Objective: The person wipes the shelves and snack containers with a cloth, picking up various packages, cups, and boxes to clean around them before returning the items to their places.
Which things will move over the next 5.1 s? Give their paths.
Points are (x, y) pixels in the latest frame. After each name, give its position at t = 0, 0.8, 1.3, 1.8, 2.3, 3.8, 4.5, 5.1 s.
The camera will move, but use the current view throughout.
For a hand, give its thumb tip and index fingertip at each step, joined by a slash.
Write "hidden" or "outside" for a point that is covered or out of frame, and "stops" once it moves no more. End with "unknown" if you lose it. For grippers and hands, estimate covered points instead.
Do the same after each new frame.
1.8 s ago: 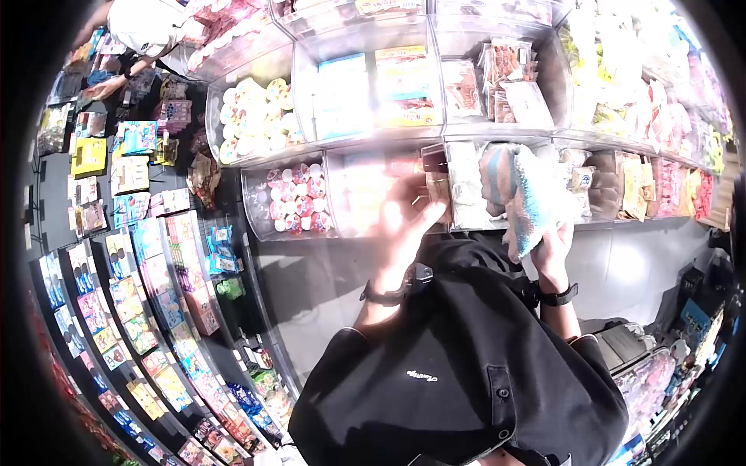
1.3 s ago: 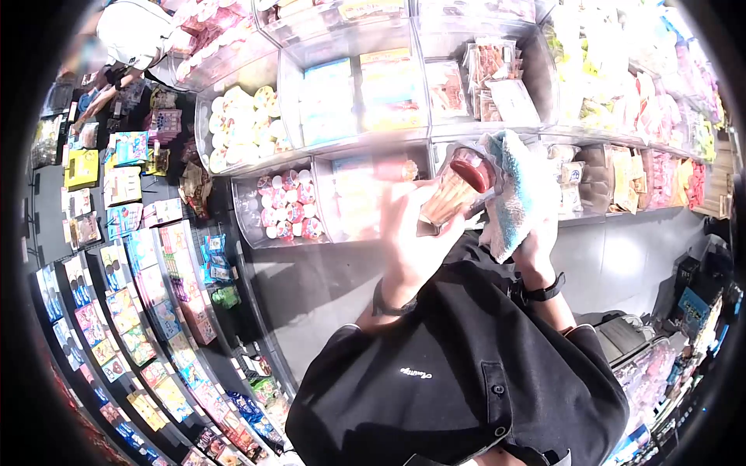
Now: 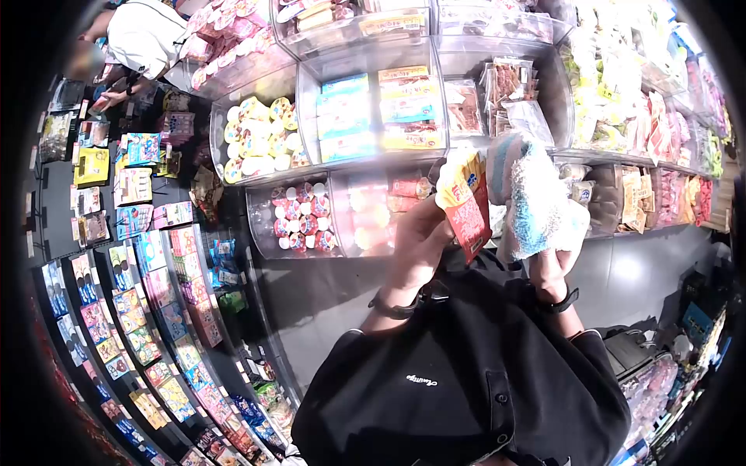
blue and grey striped cloth: (530, 196) (481, 211) (489, 218) (502, 219) (528, 214) (536, 210) (542, 210) (548, 205)
red biscuit stick cup: (464, 204) (451, 182) (457, 188) (463, 195) (470, 201) (384, 220) hidden hidden
left hand: (452, 229)/(463, 200) (462, 223)/(462, 194) (474, 221)/(472, 201) (473, 218)/(470, 199) (461, 221)/(468, 190) (383, 209)/(380, 206) (407, 196)/(404, 189) (401, 129)/(394, 120)
right hand: (535, 235)/(549, 211) (498, 241)/(504, 215) (505, 247)/(508, 219) (517, 241)/(507, 223) (546, 221)/(535, 199) (560, 219)/(556, 203) (564, 218)/(560, 202) (570, 216)/(567, 201)

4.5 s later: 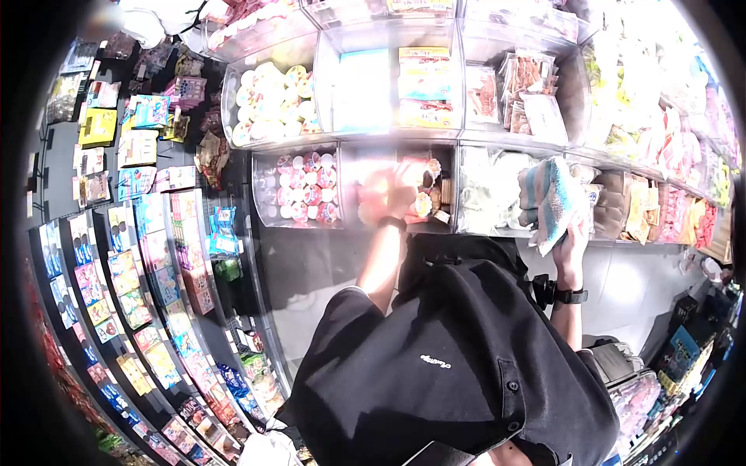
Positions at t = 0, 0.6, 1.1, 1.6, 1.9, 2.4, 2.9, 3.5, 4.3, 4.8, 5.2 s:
blue and grey striped cloth: (550, 203) (558, 197) (559, 196) (549, 190) (552, 184) (524, 212) (563, 210) (561, 218) (553, 228) (528, 205) (536, 160)
yellow and brown snack box: (425, 115) (425, 115) (428, 112) (442, 131) (475, 163) (498, 164) (522, 205) (526, 201) (517, 189) (498, 165) (476, 159)
left hand: (416, 174)/(414, 166) (418, 105)/(411, 96) (418, 100)/(407, 87) (422, 134)/(430, 127) (434, 168)/(445, 164) (514, 247)/(499, 196) (523, 267)/(512, 247) (526, 255)/(522, 242) (519, 257)/(510, 230) (507, 231)/(497, 201) (476, 201)/(467, 184)
right hand: (572, 213)/(570, 197) (578, 211)/(577, 197) (578, 211)/(578, 196) (568, 206)/(565, 186) (571, 214)/(574, 187) (515, 246)/(527, 217) (558, 230)/(557, 196) (552, 225)/(546, 201) (559, 236)/(548, 202) (533, 235)/(532, 212) (562, 182)/(561, 163)

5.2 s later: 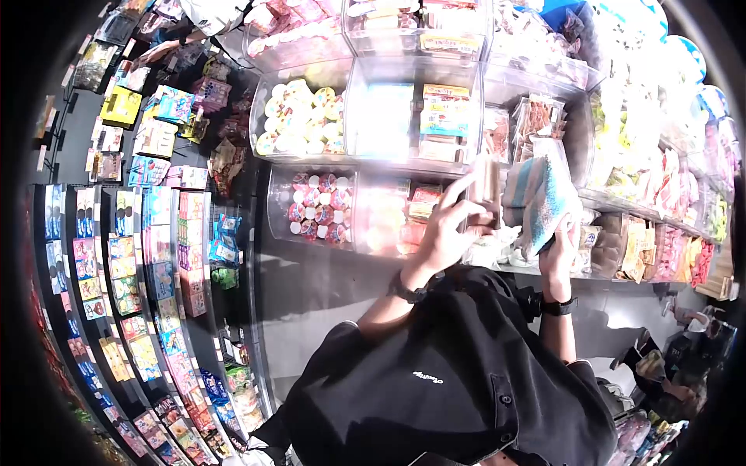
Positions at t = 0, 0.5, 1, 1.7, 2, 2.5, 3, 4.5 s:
blue and grey striped cloth: (541, 196) (560, 230) (564, 228) (580, 229) (585, 230) (555, 228) (527, 229) (440, 257)
yellow and brown snack box: (487, 192) (443, 127) (443, 146) (449, 148) (442, 151) stops
left hand: (486, 228)/(479, 212) (452, 134)/(442, 120) (429, 125)/(426, 117) (439, 143)/(440, 134) (436, 143)/(432, 137) (416, 248)/(409, 240) (361, 257)/(353, 251) (330, 175)/(331, 182)
right hand: (563, 216)/(563, 199) (577, 243)/(574, 229) (581, 240)/(581, 228) (597, 240)/(591, 227) (601, 238)/(593, 226) (582, 240)/(575, 231) (551, 236)/(541, 224) (459, 285)/(454, 271)

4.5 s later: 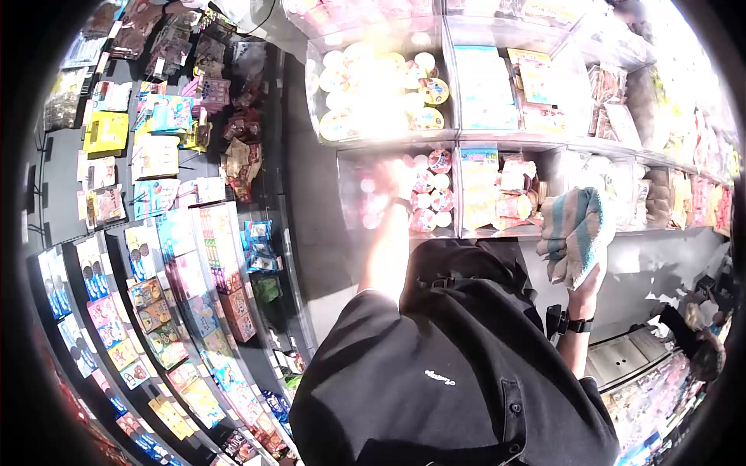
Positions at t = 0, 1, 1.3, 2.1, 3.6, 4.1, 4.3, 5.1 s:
blue and grey striped cloth: (575, 233) (489, 211) (494, 209) (495, 229) (576, 221) (576, 222) (576, 223) (566, 216)
red-lidded snack cup: hidden (441, 203) (435, 208) (463, 192) (392, 167) hidden hidden hidden
left hand: (422, 155)/(418, 163) (440, 219)/(406, 176) (466, 226)/(412, 172) (475, 222)/(458, 183) (400, 157)/(375, 149) (414, 163)/(400, 156) (411, 162)/(404, 160) (361, 124)/(351, 117)
right hand: (600, 258)/(588, 245) (507, 222)/(501, 189) (508, 217)/(500, 192) (500, 265)/(497, 249) (598, 233)/(592, 217) (597, 231)/(591, 215) (597, 231)/(591, 216) (589, 226)/(585, 210)

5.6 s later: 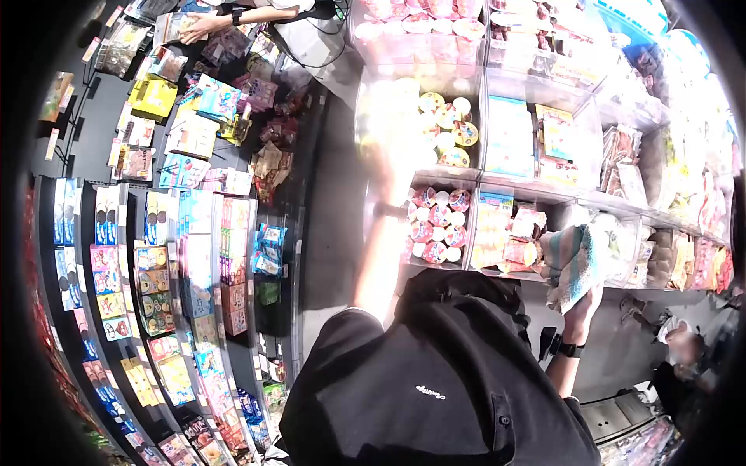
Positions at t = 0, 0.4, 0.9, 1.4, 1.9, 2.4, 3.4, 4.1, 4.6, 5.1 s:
blue and grey striped cloth: (574, 263) (574, 261) (544, 227) (488, 232) (514, 217) (550, 234) (565, 236) (570, 243) (575, 242) (575, 238)
yellow snack cup: hidden (410, 140) (453, 183) (456, 231) (430, 173) (394, 128) hidden hidden hidden hidden
left hand: (417, 142)/(408, 131) (415, 142)/(401, 134) (430, 207)/(441, 182) (478, 247)/(471, 209) (452, 188)/(443, 168) (408, 137)/(397, 127) (413, 144)/(407, 146) (422, 136)/(417, 130) (444, 133)/(439, 123) (464, 146)/(451, 111)
right hand: (594, 275)/(587, 259) (595, 275)/(590, 257) (565, 242)/(560, 224) (501, 259)/(504, 243) (533, 232)/(537, 212) (569, 246)/(565, 245) (580, 250)/(578, 244) (585, 258)/(584, 250) (587, 257)/(585, 254) (584, 254)/(582, 245)

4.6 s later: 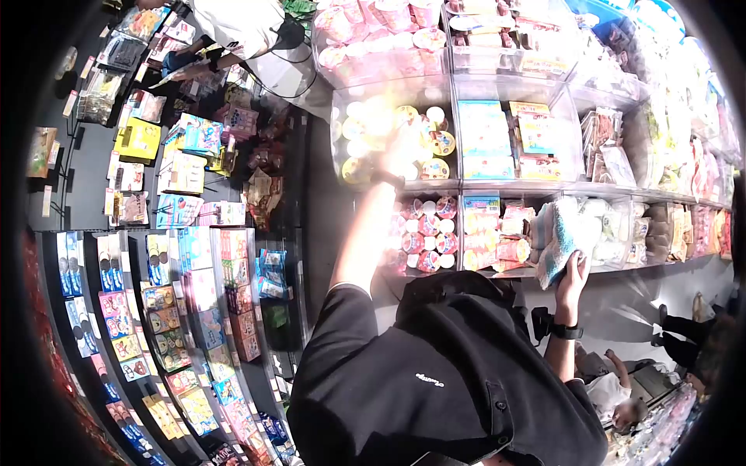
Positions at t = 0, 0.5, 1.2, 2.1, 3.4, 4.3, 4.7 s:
blue and grey striped cloth: (561, 238) (561, 234) (515, 240) (526, 245) (557, 238) (558, 238) (563, 243)
yellow snack cup: (404, 120) (405, 119) (486, 238) (477, 237) (369, 121) hidden hidden
left hand: (419, 147)/(414, 138) (435, 164)/(419, 131) (509, 264)/(480, 210) (486, 249)/(474, 215) (392, 135)/(391, 124) (387, 149)/(375, 131) (386, 146)/(371, 130)
right hand: (575, 251)/(572, 249) (571, 249)/(569, 240) (527, 259)/(525, 233) (543, 249)/(532, 231) (582, 249)/(571, 240) (580, 252)/(573, 241) (584, 256)/(574, 248)

